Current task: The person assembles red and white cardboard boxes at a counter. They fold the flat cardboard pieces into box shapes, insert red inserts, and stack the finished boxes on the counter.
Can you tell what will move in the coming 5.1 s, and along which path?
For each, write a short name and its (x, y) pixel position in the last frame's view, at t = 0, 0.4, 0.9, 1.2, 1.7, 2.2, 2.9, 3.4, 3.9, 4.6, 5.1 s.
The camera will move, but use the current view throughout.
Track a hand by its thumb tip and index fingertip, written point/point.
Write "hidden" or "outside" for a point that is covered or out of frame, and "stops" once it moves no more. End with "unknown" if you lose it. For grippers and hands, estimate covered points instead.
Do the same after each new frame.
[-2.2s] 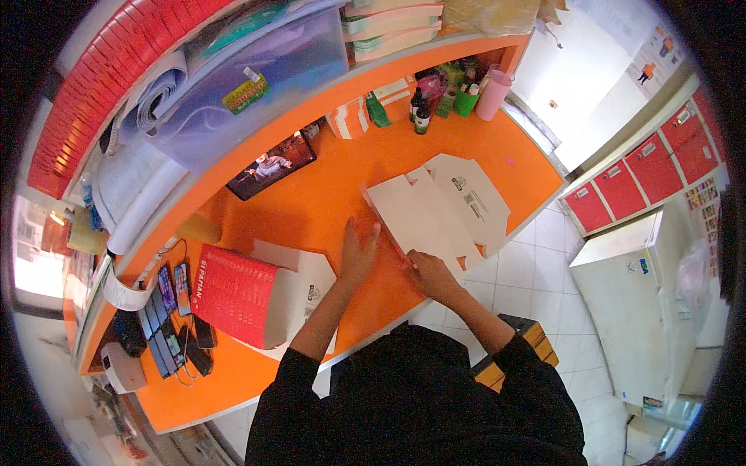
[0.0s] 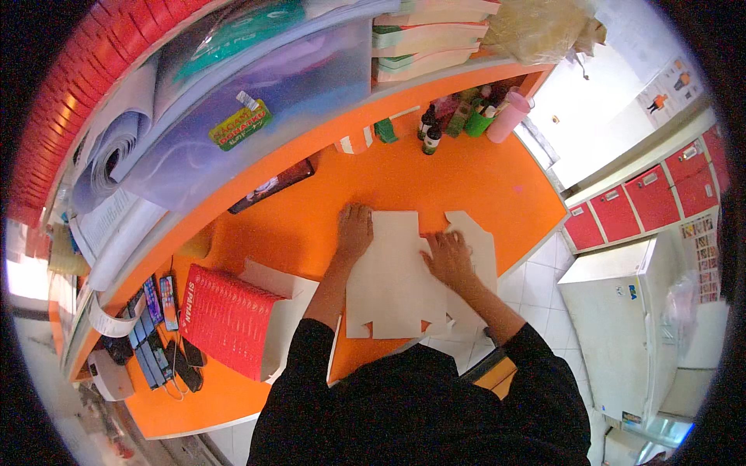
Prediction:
stack of flat cardboard box blanks: (410, 275) (414, 275) (407, 304) (411, 309) (425, 296) (431, 295) (429, 286) (423, 289) (412, 268) (423, 237) (476, 290)
left hand: (369, 216)/(368, 209) (371, 230)/(371, 213) (369, 264)/(372, 247) (367, 272)/(368, 244) (378, 349)/(375, 325) (385, 335)/(380, 323) (378, 316)/(368, 308) (375, 326)/(373, 316) (400, 351)/(417, 328) (396, 275)/(385, 254) (437, 286)/(421, 265)
right hand: (424, 252)/(429, 230) (409, 229)/(402, 211) (401, 269)/(401, 264) (407, 252)/(402, 236) (416, 337)/(404, 319) (432, 324)/(420, 314) (424, 321)/(415, 300) (452, 298)/(441, 291) (466, 250)/(463, 234) (477, 251)/(492, 237) (541, 247)/(538, 241)

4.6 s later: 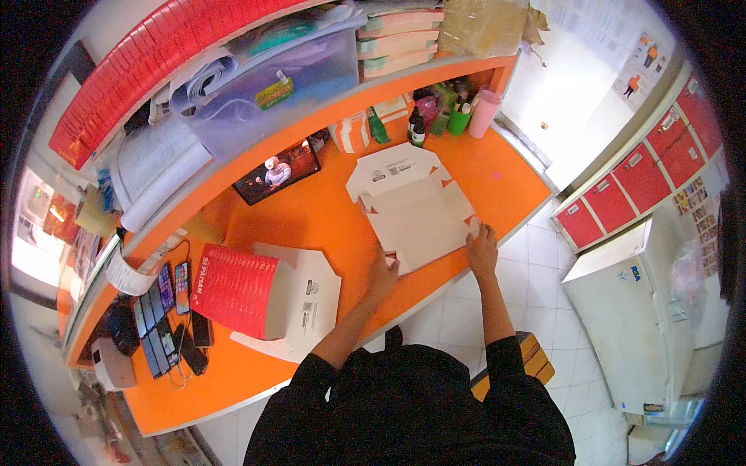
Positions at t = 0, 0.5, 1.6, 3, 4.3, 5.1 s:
stack of flat cardboard box blanks: (413, 207) (455, 228) stops
red and white cardboard box: hidden (461, 227) (391, 231) (402, 262) (387, 266) (405, 233)
left hand: (397, 264)/(386, 246) (433, 263)/(417, 244) (411, 262)/(424, 249) (402, 285)/(413, 278) (372, 265)/(380, 266) (358, 317)/(356, 260)
right hand: (471, 237)/(483, 223) (523, 215)/(521, 213) (423, 267)/(430, 234) (588, 422)/(516, 458) (390, 231)/(392, 218) (466, 188)/(448, 187)

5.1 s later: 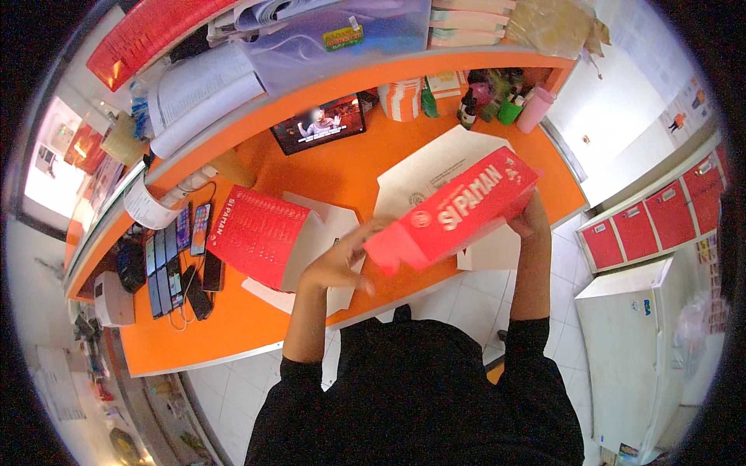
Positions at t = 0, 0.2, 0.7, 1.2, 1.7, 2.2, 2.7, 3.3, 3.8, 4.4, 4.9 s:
stack of flat cardboard box blanks: (495, 247) (495, 247) (495, 247) (495, 247) (495, 247) (495, 247) (495, 247) (495, 247) (495, 247) (516, 208) (519, 201)
red and white cardboard box: (449, 204) (438, 212) (428, 240) (417, 248) (416, 205) (411, 206) (414, 209) (434, 204) (406, 188) (417, 180) (423, 173)
left hand: (388, 279)/(396, 220) (407, 264)/(413, 242) (428, 244)/(432, 246) (424, 243)/(429, 241) (391, 191)/(398, 186) (392, 183)/(404, 174) (392, 181)/(410, 174) (450, 217)/(456, 215) (398, 241)/(403, 233) (420, 237)/(417, 232) (419, 222)/(420, 207)
right hand: (513, 174)/(495, 169) (503, 170)/(497, 167) (455, 216)/(458, 208) (432, 236)/(428, 228) (417, 255)/(421, 226) (414, 257)/(414, 215) (423, 258)/(432, 227) (479, 228)/(489, 225) (529, 259)/(551, 259) (556, 254)/(564, 252) (546, 239)/(548, 235)

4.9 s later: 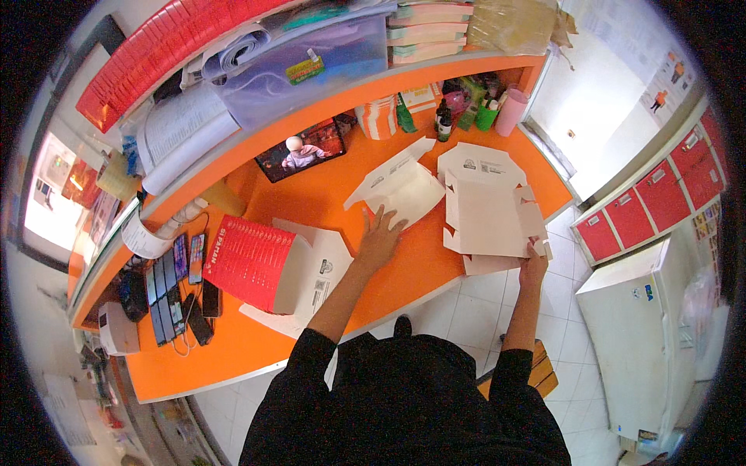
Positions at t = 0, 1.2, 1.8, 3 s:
stack of flat cardboard box blanks: (490, 207) (506, 205) (536, 232) (402, 251)
red and white cardboard box: (402, 189) (396, 189) (446, 163) (436, 158)
left hand: (404, 237)/(403, 222) (383, 222)/(356, 207) (430, 191)/(409, 179) (370, 292)/(356, 284)
right hand: (534, 240)/(537, 235) (533, 261)/(547, 261) (553, 291)/(559, 285) (465, 278)/(472, 263)

